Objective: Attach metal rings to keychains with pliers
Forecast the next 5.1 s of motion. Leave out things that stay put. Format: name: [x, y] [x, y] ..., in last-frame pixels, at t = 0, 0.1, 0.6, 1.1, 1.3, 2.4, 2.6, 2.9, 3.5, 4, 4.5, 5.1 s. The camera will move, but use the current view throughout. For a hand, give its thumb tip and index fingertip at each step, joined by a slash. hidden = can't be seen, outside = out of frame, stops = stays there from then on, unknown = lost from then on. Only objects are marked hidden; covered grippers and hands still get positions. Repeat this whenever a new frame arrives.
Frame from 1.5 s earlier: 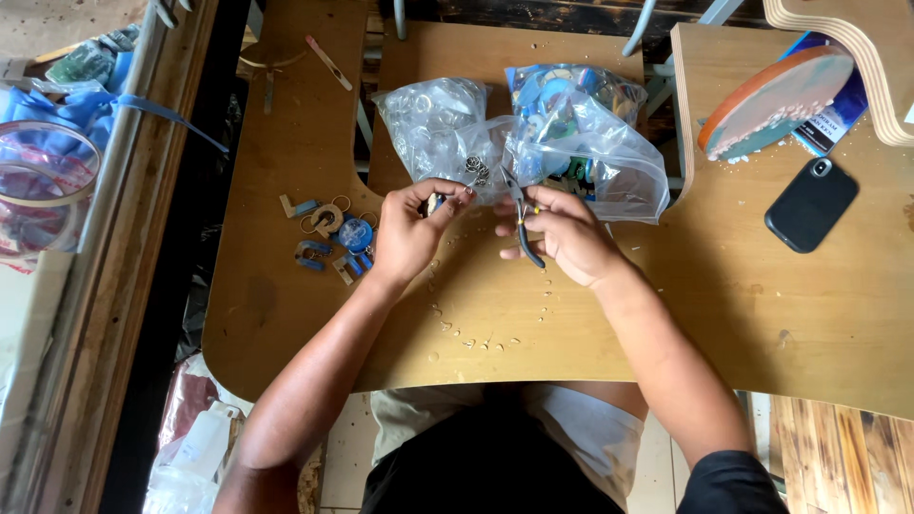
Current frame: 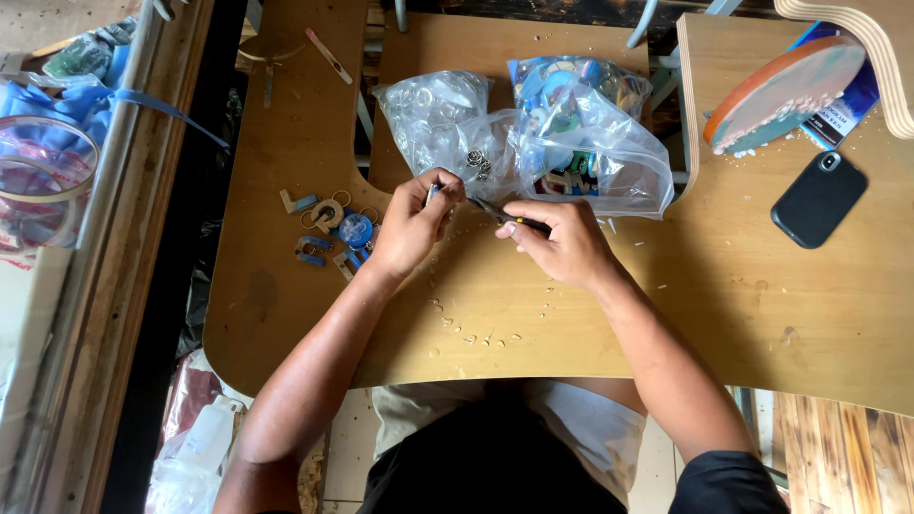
black and yellow pliers: [511, 218] [512, 219] [490, 236] [503, 225] [504, 226] [510, 227] [509, 221] [504, 222] [491, 212] [487, 210] [494, 217] [487, 224]
metal key ring with chain: [466, 198] [466, 199] [474, 201] [469, 201] [470, 204] [473, 206] [480, 201] [479, 201] [471, 200] [467, 201] [470, 216] [464, 221]
left hand: [456, 189]/[465, 199] [458, 189]/[466, 201] [469, 203]/[473, 215] [463, 197]/[467, 210] [464, 200]/[470, 211] [472, 203]/[475, 210] [479, 207]/[481, 207] [478, 201]/[477, 194] [465, 196]/[463, 193] [462, 200]/[463, 199] [467, 200]/[473, 206] [465, 210]/[468, 218]
right hand: [514, 229]/[499, 217] [513, 228]/[500, 217] [482, 239]/[486, 232] [491, 229]/[502, 226] [494, 231]/[507, 224] [506, 227]/[518, 219] [504, 227]/[510, 220] [497, 228]/[502, 221] [495, 220]/[491, 210] [503, 223]/[491, 206] [498, 227]/[500, 216] [490, 231]/[495, 223]

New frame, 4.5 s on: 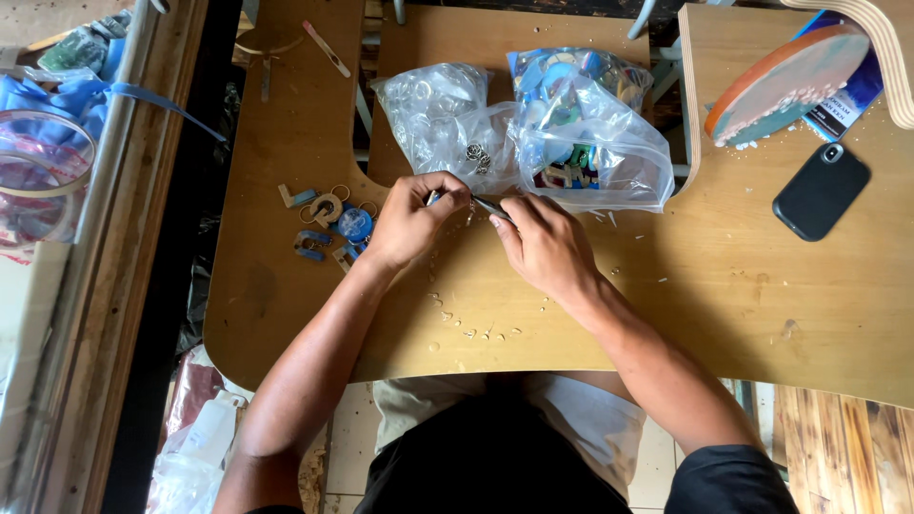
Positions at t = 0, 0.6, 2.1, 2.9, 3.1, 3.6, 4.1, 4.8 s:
black and yellow pliers: [494, 210] [487, 216] [494, 214] [513, 218] stops
wood and blue letter A charm: [433, 197] [435, 202] [437, 202] [441, 182] [462, 188] stops
left hand: [467, 193]/[473, 198] [465, 203]/[468, 210] [470, 200]/[474, 212] [452, 198]/[462, 184] [473, 196]/[474, 180] stops
right hand: [498, 219]/[500, 209] [490, 223]/[495, 215] [510, 213]/[512, 216] [507, 218]/[512, 230] [503, 218]/[507, 236] [501, 214]/[511, 232] stops

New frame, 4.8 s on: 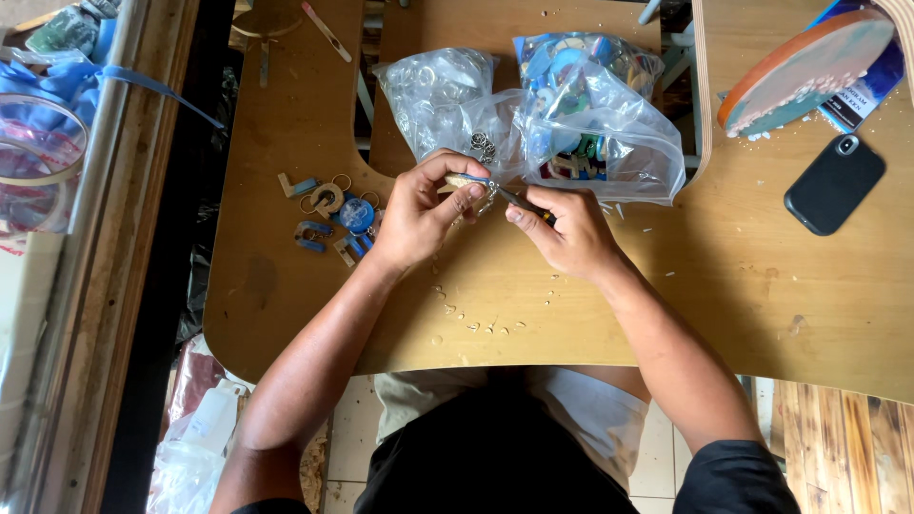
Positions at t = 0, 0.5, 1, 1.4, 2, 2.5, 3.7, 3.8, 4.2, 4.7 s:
black and yellow pliers: [524, 204] [518, 201] [519, 199] [522, 202] [522, 203] [500, 192] [643, 156] [607, 167] [572, 154] [599, 146]
wood and blue letter A charm: [466, 180] [466, 183] [464, 188] [470, 188] [461, 196] [460, 190] [338, 228] [329, 231] stops
left hand: [483, 188]/[486, 173] [481, 189]/[484, 188] [493, 195]/[488, 183] [489, 192]/[486, 184] [490, 190]/[485, 186] [481, 181]/[487, 178] [445, 185]/[433, 172] [493, 186]/[483, 177] [509, 201]/[501, 195] [505, 206]/[499, 199]
right hand: [514, 207]/[525, 227] [516, 201]/[518, 201] [517, 204]/[519, 201] [514, 205]/[518, 205] [513, 201]/[522, 218] [520, 205]/[500, 189] [619, 154]/[624, 164] [606, 174]/[605, 172] [569, 176]/[581, 154] [597, 164]/[598, 141]

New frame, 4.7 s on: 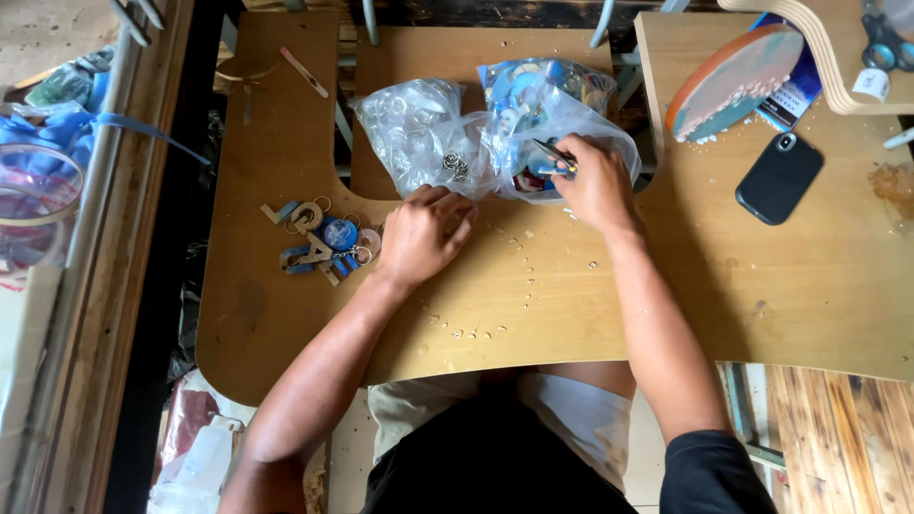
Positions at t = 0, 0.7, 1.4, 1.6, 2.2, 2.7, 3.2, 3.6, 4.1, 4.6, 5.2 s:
black and yellow pliers: [558, 157] [518, 201] [461, 171] [434, 159] [465, 152] [534, 195] [502, 225] [510, 208] [510, 205] [501, 230] [500, 236]
wood and dark blue letter charm: hidden [490, 208] [413, 164] [401, 164] [411, 175] [477, 255] [458, 238] [430, 199] [432, 208] [436, 217] [438, 221]
metal key ring with chain: hidden hidden hidden hidden [452, 167] [506, 213] [470, 215] [455, 190] [458, 198] [458, 207] [459, 209]
left hand: [474, 216]/[469, 210] [482, 218]/[483, 202] [413, 170]/[403, 157] [400, 174]/[392, 160] [406, 180]/[407, 168] [491, 232]/[506, 238] [472, 213]/[477, 221] [455, 194]/[463, 195] [456, 204]/[461, 204] [457, 212]/[460, 204] [463, 211]/[463, 208]
right hand: [559, 174]/[557, 153] [492, 226]/[501, 195] [482, 171]/[465, 165] [460, 171]/[446, 170] [456, 160]/[451, 145] [505, 194]/[518, 189] [481, 214]/[489, 219] [497, 197]/[491, 211] [496, 204]/[495, 209] [488, 234]/[492, 249] [485, 242]/[492, 259]

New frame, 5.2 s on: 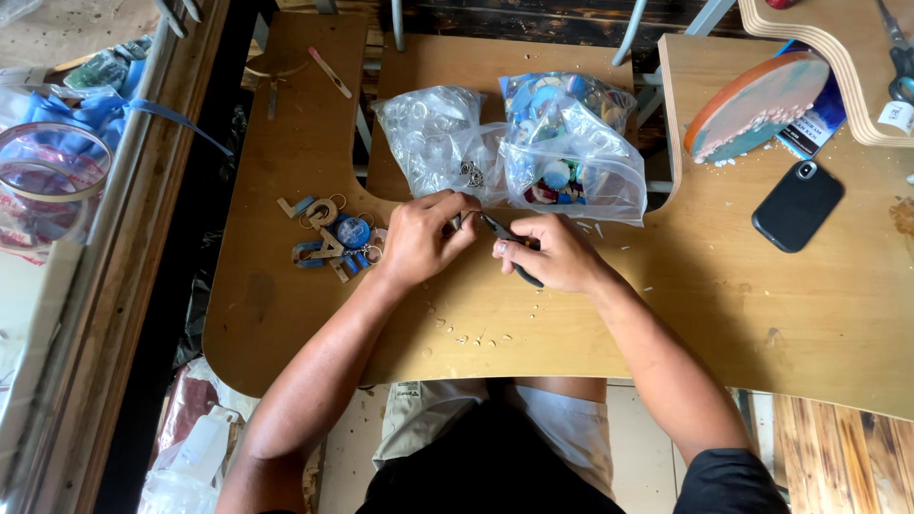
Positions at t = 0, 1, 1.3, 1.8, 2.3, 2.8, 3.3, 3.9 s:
metal key ring with chain: [476, 213] [484, 212] [485, 219] [483, 227] [485, 224] [481, 223] [485, 227] [485, 234]
right hand: [498, 248]/[504, 265] [514, 226]/[516, 225] [511, 227]/[510, 230] [511, 224]/[509, 220] [506, 230]/[508, 225] [502, 231]/[517, 233] [504, 227]/[514, 242] [506, 232]/[519, 233]

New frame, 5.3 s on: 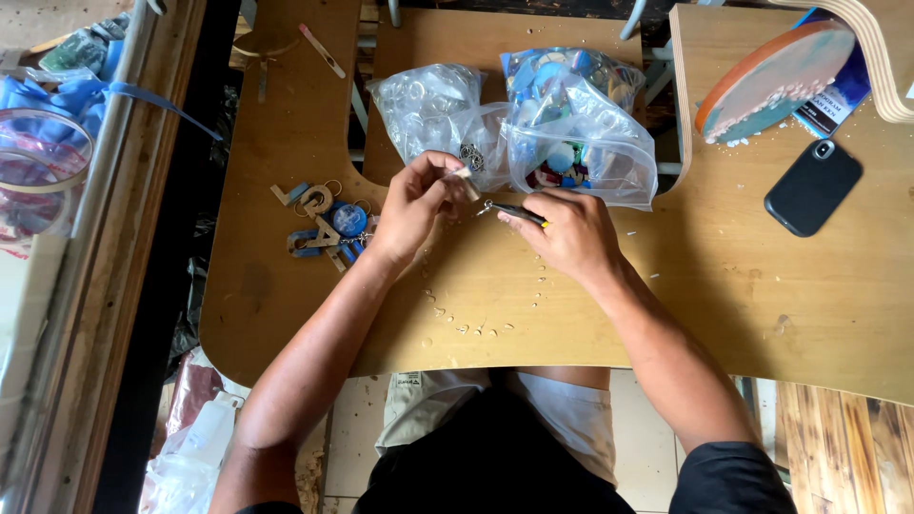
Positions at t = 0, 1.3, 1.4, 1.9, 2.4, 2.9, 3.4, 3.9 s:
wood and dark blue letter charm: [466, 180] [466, 207] [467, 206] [468, 206] [480, 199] [470, 200] [471, 202] [463, 201]
metal key ring with chain: [484, 208] [478, 218] [480, 218] [488, 217] [476, 229] [487, 211] [485, 204] hidden
left hand: [453, 182]/[464, 169] [474, 201]/[474, 201] [477, 202]/[476, 203] [479, 207]/[476, 199] [485, 206]/[490, 190] [483, 203]/[484, 190] [488, 205]/[486, 189] [478, 204]/[483, 195]
right hand: [509, 212]/[525, 222] [505, 221]/[524, 233] [505, 218]/[524, 232] [506, 217]/[529, 225] [513, 215]/[526, 213] [516, 206]/[526, 209] stops

